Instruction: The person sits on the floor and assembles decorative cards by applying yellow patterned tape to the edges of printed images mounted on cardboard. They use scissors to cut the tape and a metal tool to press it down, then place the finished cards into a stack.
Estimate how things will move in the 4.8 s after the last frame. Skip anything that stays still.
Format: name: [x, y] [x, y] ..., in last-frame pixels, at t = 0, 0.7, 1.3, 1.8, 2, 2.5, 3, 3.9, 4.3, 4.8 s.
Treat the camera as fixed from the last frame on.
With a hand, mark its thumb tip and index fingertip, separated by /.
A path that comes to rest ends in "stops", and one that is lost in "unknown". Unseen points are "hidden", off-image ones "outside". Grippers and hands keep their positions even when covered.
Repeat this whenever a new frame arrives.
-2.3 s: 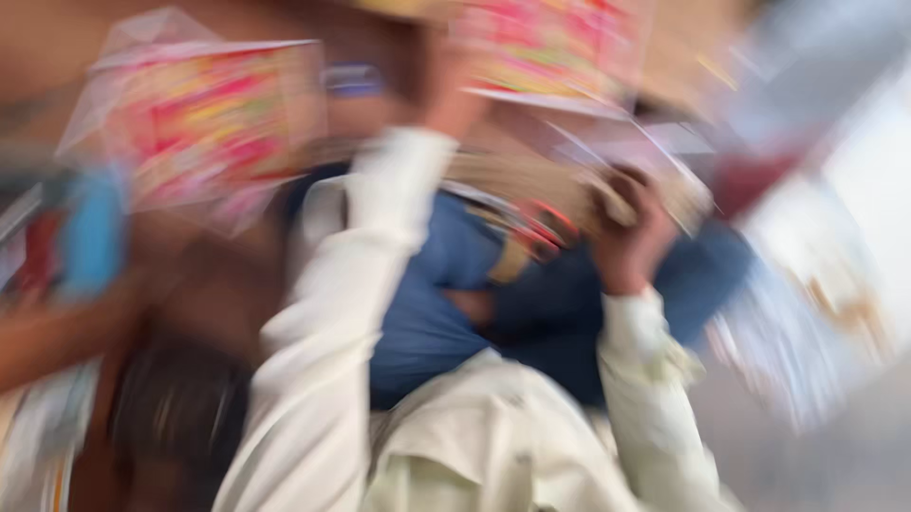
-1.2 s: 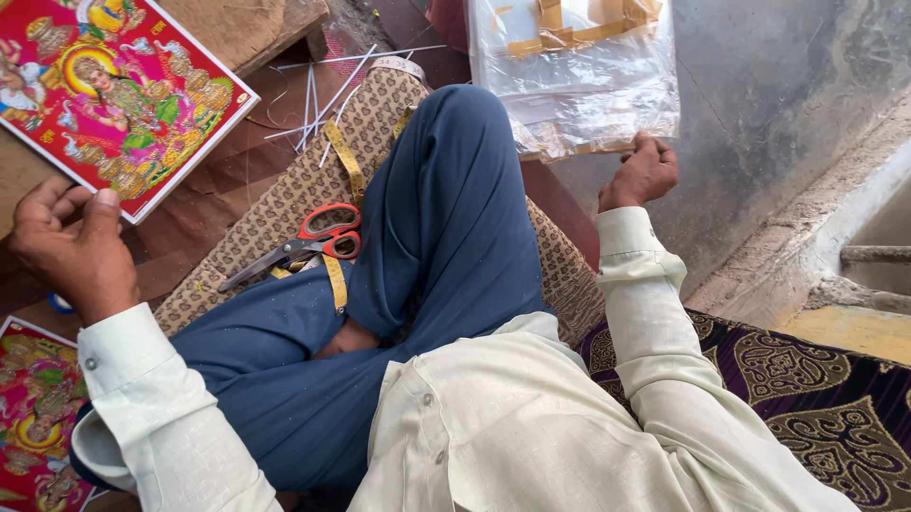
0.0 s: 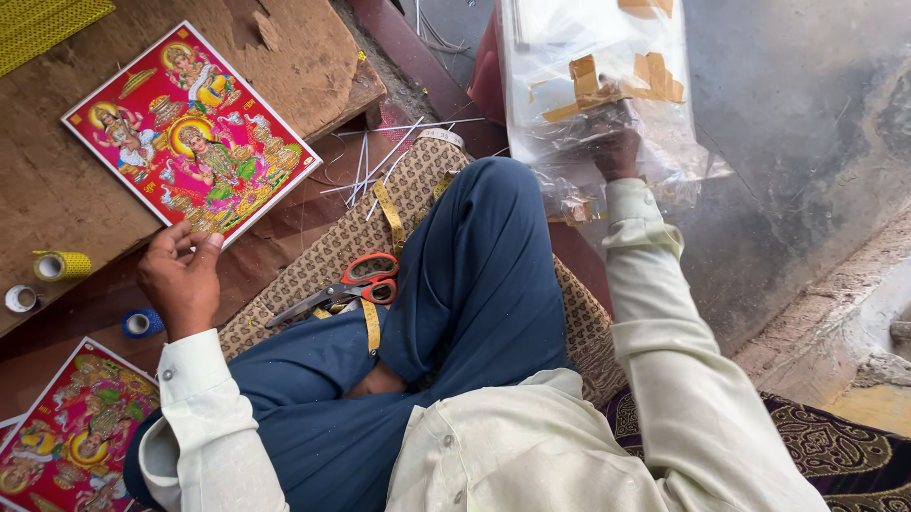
red deity picture card: [191, 139] [210, 121] [219, 114] [214, 111] [207, 113] [180, 111] [173, 122] [167, 140] [183, 137] [205, 155]
clear plastic sheet: hidden hidden [598, 44] [597, 42] [599, 61] [620, 115] [657, 35] [271, 120] [186, 139] [215, 155]
left hand: [218, 238]/[189, 223] [242, 222]/[211, 206] [257, 212]/[227, 194] [258, 210]/[229, 195] [257, 209]/[229, 196] [231, 216]/[205, 200] [217, 212]/[186, 198] [189, 197]/[108, 193] [222, 222]/[174, 198] [219, 238]/[198, 217]
right hand: [568, 131]/[586, 110] [581, 30]/[589, 2] [599, 58]/[602, 31] [594, 94]/[589, 68] [597, 128]/[589, 103] [645, 149]/[643, 149] outside unknown

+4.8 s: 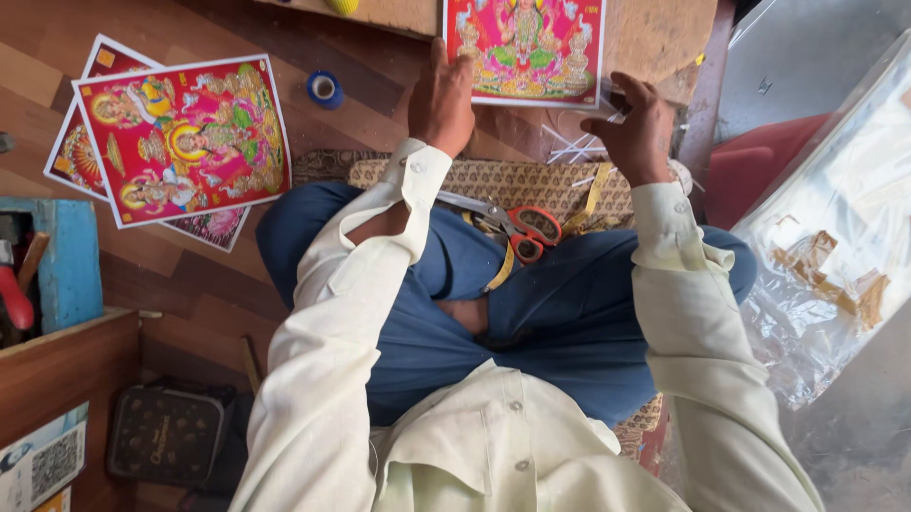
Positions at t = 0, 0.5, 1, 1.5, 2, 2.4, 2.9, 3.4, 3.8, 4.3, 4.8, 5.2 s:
red deity picture card: [524, 26] [509, 22] [513, 16] [507, 7] [493, 7] [500, 17] [512, 40] [522, 30] [516, 13] [530, 21] stops
yellow patterned tape roll: [343, 4] [343, 4] [343, 4] [343, 4] [343, 4] [343, 4] [343, 4] [343, 4] [343, 4] outside [453, 14] [523, 133]
clear plastic sheet: [527, 31] [508, 27] [511, 20] [507, 11] [493, 12] [499, 20] [511, 43] [522, 32] [517, 16] hidden hidden hidden
left hand: [458, 94]/[464, 65] [438, 75]/[444, 58] [441, 82]/[443, 68] [435, 87]/[435, 74] [424, 75]/[425, 64] [435, 87]/[430, 75] [438, 92]/[440, 83] [447, 100]/[454, 92] [442, 94]/[447, 87] outside [446, 36]/[439, 10] [519, 145]/[529, 129]
right hand: [584, 127]/[612, 76] [572, 100]/[590, 64] [569, 106]/[589, 72] [565, 103]/[583, 70] [555, 101]/[574, 65] [562, 104]/[583, 68] [582, 106]/[590, 95] [598, 95]/[597, 92] [592, 90]/[593, 85] [651, 73]/[654, 67] [605, 118]/[598, 107] [565, 133]/[549, 120]

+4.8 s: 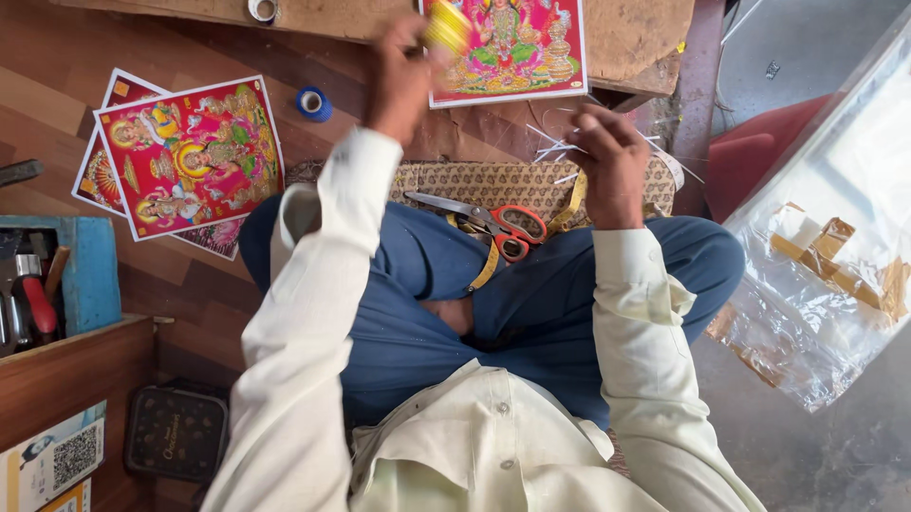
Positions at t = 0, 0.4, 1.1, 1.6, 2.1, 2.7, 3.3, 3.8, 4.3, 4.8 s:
red deity picture card: [507, 31] [507, 31] [507, 31] [507, 31] [536, 58] [538, 64] [537, 74] [536, 80] [533, 82] [530, 70]
yellow patterned tape roll: [446, 30] [519, 140] [527, 142] [419, 122] [437, 130] [440, 132] [444, 135] [441, 134] [439, 140] [440, 142]
left hand: [433, 53]/[425, 29] [507, 151]/[516, 136] [536, 159]/[508, 159] [460, 129]/[425, 133] [463, 119]/[455, 118] [466, 123]/[459, 123] [468, 124]/[459, 121] [465, 122]/[457, 124] [462, 123]/[452, 121] [461, 120]/[452, 117]
right hand: [591, 121]/[586, 110] [550, 138]/[536, 126] [546, 136]/[547, 140] [607, 105]/[605, 118] [614, 108]/[612, 119] [616, 109]/[613, 120] [617, 108]/[616, 121] [617, 107]/[617, 122] [613, 107]/[612, 121] [617, 104]/[621, 98]

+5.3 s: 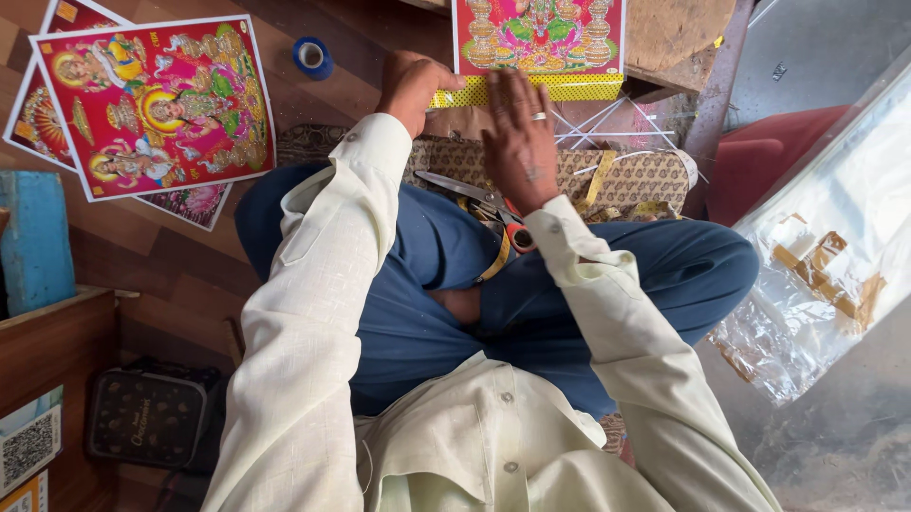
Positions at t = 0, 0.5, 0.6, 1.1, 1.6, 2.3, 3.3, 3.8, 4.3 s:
red deity picture card: [539, 23] [527, 2] outside [521, 12] [517, 6] [528, 2] stops
orange-handled scissors: [494, 206] [494, 206] [494, 206] [494, 206] [494, 206] [494, 206] [480, 190] [472, 154] [466, 155]
right hand: [487, 134]/[500, 73] [576, 86]/[589, 70] [581, 76]/[592, 64] [582, 80]/[587, 52] [571, 91]/[586, 51] [566, 132]/[575, 104] [491, 196]/[463, 203] [469, 162]/[457, 155] [462, 165]/[452, 155]

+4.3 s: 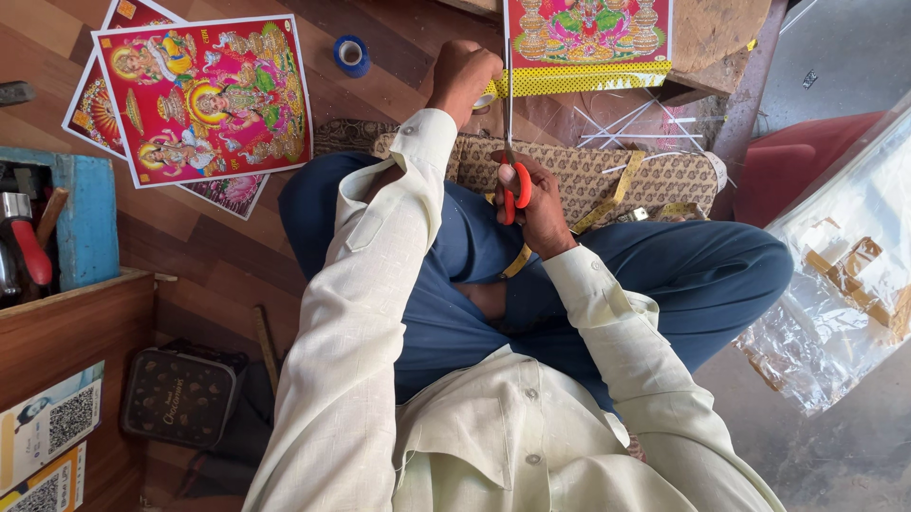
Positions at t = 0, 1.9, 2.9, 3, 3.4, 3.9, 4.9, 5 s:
red deity picture card: [588, 21] [588, 21] outside outside [846, 76] [849, 269] [832, 302] [842, 306]
yellow patterned tape roll: [484, 95] outside outside stops
orange-handled scissors: [510, 156] [533, 157] [581, 179] stops
left hand: [498, 70]/[488, 76] outside [590, 58]/[582, 68] [588, 63]/[582, 76] [596, 56]/[609, 43] [634, 218]/[641, 211] [667, 230]/[678, 222] [674, 238]/[681, 231]
right hand: [504, 166]/[491, 157] [533, 189]/[546, 179] [606, 86]/[602, 77] [626, 96]/[623, 91] [804, 242]/[817, 219] [715, 277]/[815, 274] [777, 296]/[878, 323] [743, 272]/[863, 289]

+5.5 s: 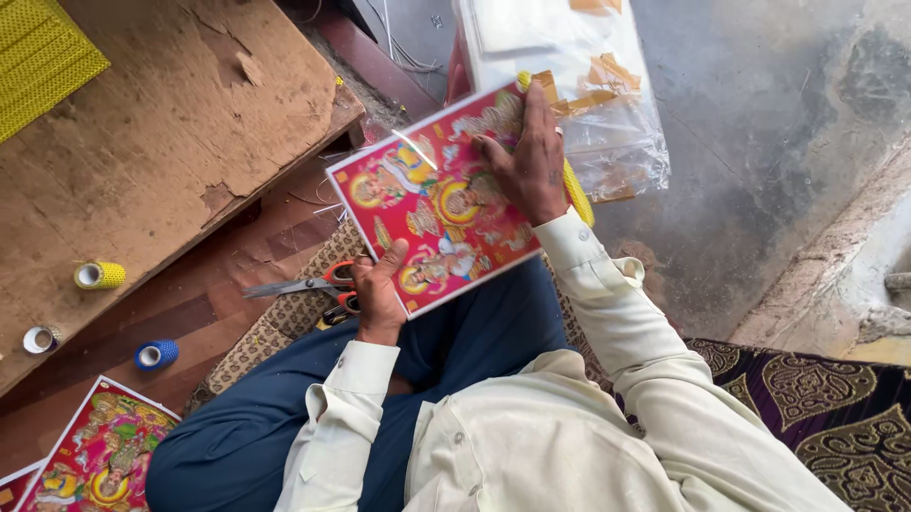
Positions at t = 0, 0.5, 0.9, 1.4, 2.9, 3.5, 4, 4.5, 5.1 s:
red deity picture card: [455, 196] [370, 143] [373, 167] [332, 154] [364, 142] [417, 178] [233, 164] [217, 147] [235, 138]
left hand: [399, 243]/[398, 230] [320, 227]/[309, 207] [321, 240]/[310, 216] [280, 240]/[274, 216] unknown
right hand: [477, 137]/[540, 80] [480, 184]/[519, 131] [420, 83]/[457, 5] [440, 129]/[441, 81] [430, 174]/[419, 180] [431, 202]/[427, 199] [436, 165]/[436, 160] [368, 188]/[362, 169] [337, 179]/[323, 171]

